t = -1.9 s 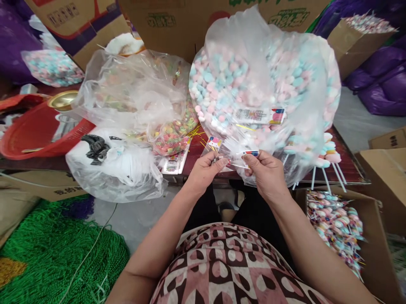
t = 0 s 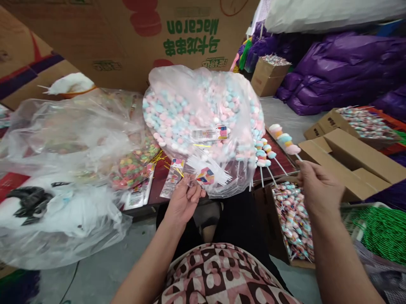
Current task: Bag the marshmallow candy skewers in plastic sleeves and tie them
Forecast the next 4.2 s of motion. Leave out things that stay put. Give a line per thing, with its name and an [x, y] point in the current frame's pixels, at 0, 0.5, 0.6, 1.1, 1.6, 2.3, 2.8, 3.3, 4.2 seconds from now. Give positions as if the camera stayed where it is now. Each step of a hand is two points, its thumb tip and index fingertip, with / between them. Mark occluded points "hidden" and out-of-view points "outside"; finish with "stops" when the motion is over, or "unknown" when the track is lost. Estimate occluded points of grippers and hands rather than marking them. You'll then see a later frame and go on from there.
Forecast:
clear printed plastic sleeve: [202, 178] [199, 181] [198, 179] [205, 180] [207, 190] [192, 181] [200, 177] [206, 177] [198, 182]
pastel marshmallow skewer: [285, 142] [239, 181] [237, 183] [239, 186] [226, 193] [197, 184] [200, 179] [206, 179] [199, 183]
left hand: [193, 174]/[192, 184] [187, 173]/[192, 182] [186, 174]/[191, 180] [188, 172]/[192, 178] [191, 178]/[195, 184] [191, 173]/[198, 161] [207, 185]/[214, 182] [211, 187]/[220, 182] [195, 180]/[210, 178]
right hand: [299, 163]/[295, 160] [273, 198]/[267, 193] [273, 200]/[266, 194] [267, 195]/[264, 190] [258, 200]/[254, 204] [217, 207]/[214, 213] [215, 206]/[211, 211] [218, 202]/[214, 212] [215, 202]/[209, 188]

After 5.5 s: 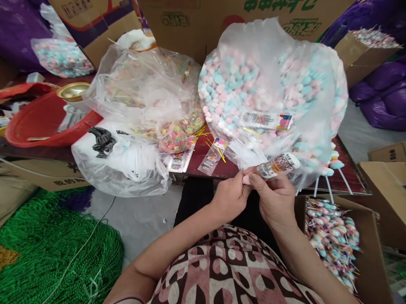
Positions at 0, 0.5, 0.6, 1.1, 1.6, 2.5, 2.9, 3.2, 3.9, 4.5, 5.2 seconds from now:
clear printed plastic sleeve: [274, 168] [246, 157] [246, 159] [252, 154] [238, 151] [216, 144] [223, 143] [236, 146] [241, 147] [260, 160] [251, 149]
pastel marshmallow skewer: [274, 168] [244, 158] [245, 160] [251, 156] [237, 153] [216, 144] [223, 144] [235, 148] [240, 149] [259, 162] [251, 151]
gold twist tie: [251, 131] [251, 131] [251, 131] [251, 131] [251, 131] [251, 131] [244, 143] [232, 164] [235, 167] [247, 182] [242, 171]
left hand: [254, 181]/[255, 176] [240, 177]/[241, 185] [239, 182]/[242, 190] [236, 177]/[237, 172] [229, 168]/[228, 180] [215, 157]/[219, 165] [221, 158]/[223, 166] [227, 165]/[229, 172] unknown
right hand: [251, 174]/[256, 169] [237, 169]/[232, 161] [234, 171]/[229, 166] [232, 160]/[233, 161] [226, 165]/[222, 159] [252, 133]/[251, 135] [245, 146]/[239, 143] [234, 165]/[230, 169] [239, 169]/[235, 170] [247, 180]/[241, 177] [245, 171]/[241, 172]

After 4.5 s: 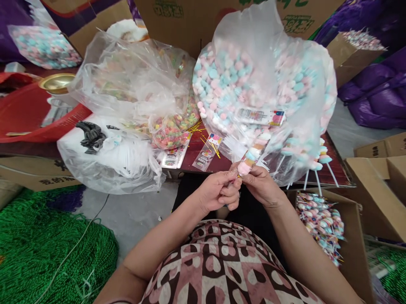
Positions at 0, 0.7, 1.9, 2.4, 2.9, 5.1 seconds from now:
clear printed plastic sleeve: [253, 155] [245, 144] [237, 179] [241, 162] [241, 191] hidden
pastel marshmallow skewer: [252, 156] [244, 146] [237, 177] [241, 160] [241, 190] hidden
gold twist tie: [240, 177] [236, 166] [243, 154] [245, 148] [238, 163] hidden
left hand: [241, 170]/[236, 185] [236, 159]/[234, 172] [227, 151]/[237, 180] [232, 157]/[227, 186] [234, 178]/[248, 176] [216, 151]/[219, 146]
right hand: [240, 174]/[235, 172] [238, 166]/[235, 167] [245, 159]/[240, 162] [247, 155]/[242, 157] [239, 162]/[238, 164] unknown

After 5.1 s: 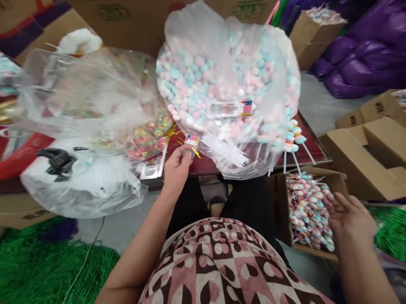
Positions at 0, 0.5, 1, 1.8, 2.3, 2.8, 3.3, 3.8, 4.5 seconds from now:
clear printed plastic sleeve: [188, 149] [187, 150] [197, 153] [221, 160] [221, 166] [221, 166] [223, 170] [222, 171] [240, 169]
left hand: [190, 154]/[193, 149] [188, 150]/[185, 149] [187, 149]/[183, 149] [216, 165]/[213, 154] [208, 160]/[203, 173] [206, 159]/[203, 173] [212, 166]/[210, 171] [207, 161]/[207, 170] [229, 170]/[226, 172]

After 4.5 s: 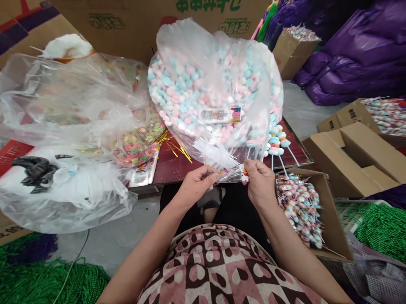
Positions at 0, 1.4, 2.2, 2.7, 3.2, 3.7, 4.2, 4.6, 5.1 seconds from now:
clear printed plastic sleeve: [231, 174] [224, 165] [225, 167] [225, 174] [219, 174] [208, 173] [197, 170] [198, 167] [188, 167]
pastel marshmallow skewer: [282, 137] [303, 134] [263, 166] [253, 178] [240, 177] [232, 179] [224, 175] [223, 175] [212, 180]
left hand: [220, 175]/[218, 177] [206, 167]/[206, 168] [207, 169]/[206, 170] [208, 171]/[208, 174] [206, 173]/[206, 177] [199, 165]/[206, 163] [190, 166]/[197, 162] [199, 166]/[199, 160] [200, 166]/[201, 153]
right hand: [245, 159]/[244, 172] [324, 160]/[322, 159] [302, 178]/[299, 177] [292, 184]/[288, 181] [274, 186]/[269, 186] [261, 186]/[256, 190] [253, 187]/[248, 188] [251, 187]/[247, 189] [240, 190]/[236, 193]

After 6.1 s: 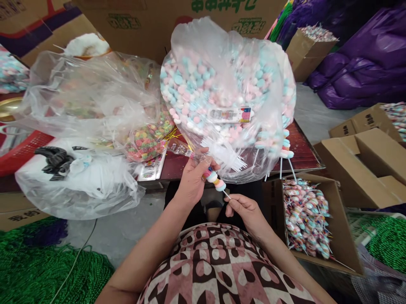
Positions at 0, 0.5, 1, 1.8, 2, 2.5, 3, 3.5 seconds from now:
clear printed plastic sleeve: [192, 156] [193, 153] [196, 153] [197, 151] [195, 151] [196, 149] [200, 154] [202, 151]
left hand: [211, 158]/[207, 150] [219, 163]/[214, 149] [215, 160]/[220, 161] [218, 164]/[214, 148] [211, 159]/[214, 158] [220, 165]/[219, 154] [218, 160]/[220, 166] [220, 161]/[223, 168]
right hand: [229, 200]/[224, 201] [229, 197]/[224, 200] [232, 195]/[228, 199] [230, 192]/[226, 199] [229, 193]/[226, 200] [229, 193]/[226, 201] [226, 192]/[224, 201] [224, 190]/[221, 194]

